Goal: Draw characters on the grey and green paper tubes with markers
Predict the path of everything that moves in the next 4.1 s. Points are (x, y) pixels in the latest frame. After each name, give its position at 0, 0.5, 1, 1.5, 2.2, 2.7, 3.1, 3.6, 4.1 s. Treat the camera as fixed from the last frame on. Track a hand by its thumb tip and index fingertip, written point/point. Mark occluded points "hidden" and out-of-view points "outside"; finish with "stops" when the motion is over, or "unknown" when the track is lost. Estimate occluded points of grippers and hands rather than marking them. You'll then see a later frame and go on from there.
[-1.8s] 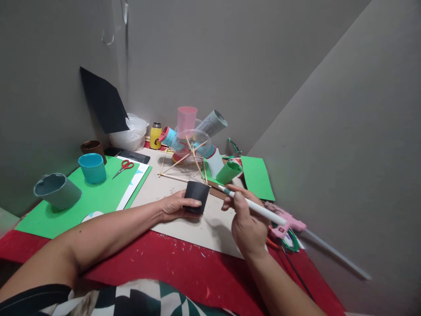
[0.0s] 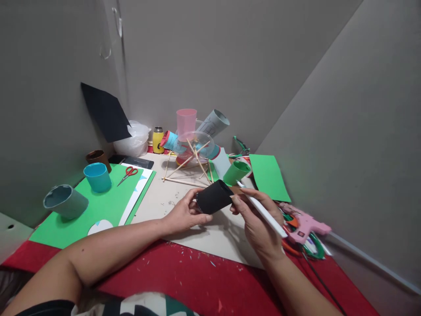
black paper tube: (214, 197) (213, 198) (219, 195) (212, 212) (210, 203) (215, 209) (218, 217) (200, 190) (201, 187)
white marker with green band: (263, 212) (259, 211) (267, 207) (260, 217) (257, 203) (240, 206) (234, 212) (259, 210) (259, 210)
left hand: (214, 219)/(208, 193) (212, 220)/(206, 190) (202, 192)/(201, 190) (207, 209)/(217, 206) (216, 227)/(212, 193) (213, 232)/(210, 191) (217, 239)/(219, 206) (209, 202)/(203, 193) (205, 192)/(202, 191)
right hand: (233, 195)/(238, 189) (230, 198)/(234, 191) (237, 194)/(240, 188) (229, 208)/(230, 200) (235, 195)/(238, 186) (225, 199)/(222, 192) (223, 202)/(219, 195) (241, 194)/(236, 186) (240, 196)/(234, 190)

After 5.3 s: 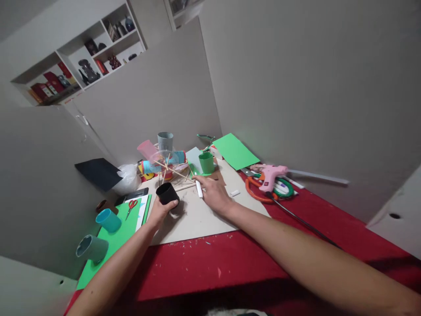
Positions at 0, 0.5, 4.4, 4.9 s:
left hand: (179, 201)/(172, 192) (155, 206)/(140, 194) (242, 148)/(250, 143) (253, 162)/(265, 163)

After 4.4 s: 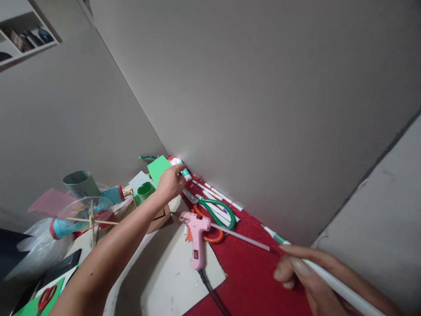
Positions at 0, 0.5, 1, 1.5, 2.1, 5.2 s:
uncapped white marker with purple band: (219, 212) (219, 212) (219, 212) (219, 212) (219, 212) (133, 248)
capped white marker with purple band: hidden hidden hidden hidden (221, 203) (152, 216)
pink hot glue gun: (197, 233) (197, 233) (197, 233) (197, 233) (192, 243) (197, 258)
green-handled scissors: (213, 211) (213, 211) (216, 210) (212, 209) (205, 225) (205, 221)
orange-handled scissors: (209, 232) (209, 232) (209, 232) (209, 232) (200, 247) (193, 242)
left hand: (179, 177)/(186, 169) (194, 188)/(205, 186) (208, 192)/(206, 197) (207, 192)/(199, 200) (209, 204)/(198, 212) (156, 201)/(162, 216)

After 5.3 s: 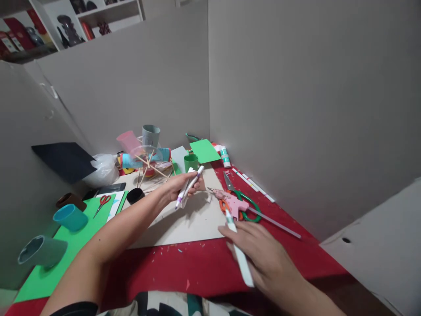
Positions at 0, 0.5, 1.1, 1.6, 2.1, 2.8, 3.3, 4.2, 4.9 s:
white marker with green band: (239, 250) (225, 218) (208, 228) (234, 194) (230, 169) (258, 154) (245, 165) (228, 167) (190, 207)
uncapped white marker with purple band: (184, 191) (161, 208) (165, 216) (164, 215) (164, 215) (164, 215) (164, 215) (166, 213) (171, 215)
capped white marker with purple band: (194, 180) (172, 199) (176, 207) (175, 206) (177, 206) stops
plain white marker: hidden (168, 210) (173, 217) (172, 217) (173, 217) (172, 218) (171, 219) (173, 217) (174, 222)
left hand: (198, 172)/(201, 181) (171, 193)/(176, 192) (173, 198)/(178, 199) (172, 196)/(179, 197) (172, 196)/(179, 197) (173, 196)/(181, 198) (173, 198)/(180, 198) (170, 195)/(179, 197) (169, 195)/(181, 197)
right hand: (239, 244)/(220, 231) (223, 221)/(215, 211) (206, 231)/(197, 220) (218, 194)/(216, 186) (221, 166)/(227, 172) (248, 157)/(248, 154) (238, 170)/(243, 167) (219, 170)/(226, 177) (181, 193)/(187, 207)

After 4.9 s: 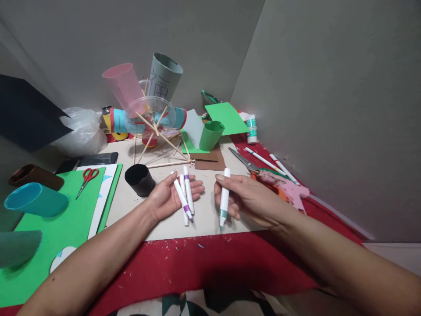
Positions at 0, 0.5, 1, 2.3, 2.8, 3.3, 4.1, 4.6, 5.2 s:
white marker with green band: (225, 198) (278, 162) (272, 144) (273, 140) (252, 161) (233, 179) (249, 195) (241, 207) (245, 225)
uncapped white marker with purple band: (184, 200) (185, 198) (183, 195) (198, 201) (192, 218) (201, 232) (191, 232) stops
capped white marker with purple band: (188, 190) (187, 184) (186, 186) (194, 186) (178, 181) (187, 181) stops
plain white marker: (184, 207) (184, 206) (184, 204) (189, 208) (186, 200) (183, 191) stops
small white marker cap: (232, 181) (232, 181) (232, 181) (232, 181) hidden hidden hidden (220, 207) (216, 220)
left hand: (178, 173)/(195, 177) (177, 172)/(193, 175) (177, 171)/(193, 174) (179, 172)/(189, 173) (184, 194)/(191, 173) (205, 196)/(214, 211) (204, 202)/(205, 206) (212, 204)/(205, 207) (220, 208)/(208, 214)
right hand: (212, 177)/(215, 195) (259, 141)/(257, 156) (257, 146)/(265, 152) (261, 142)/(264, 146) unknown

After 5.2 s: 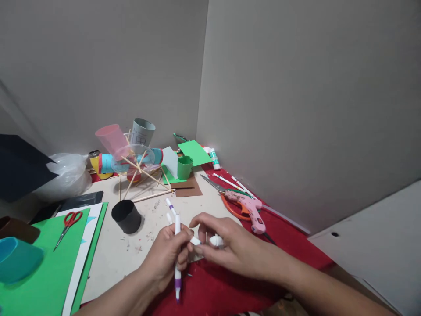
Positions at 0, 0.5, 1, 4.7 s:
white marker with green band: (216, 241) (254, 235) (251, 240) hidden
uncapped white marker with purple band: (178, 257) (179, 257) (179, 253) (205, 245)
small white marker cap: (195, 241) (194, 232) (194, 232) (214, 229)
left hand: (197, 230)/(191, 239) (195, 227)/(189, 234) (199, 230)/(192, 230) (206, 230)/(217, 218)
right hand: (199, 245)/(192, 235) (276, 222)/(238, 233) (267, 224)/(238, 236) unknown

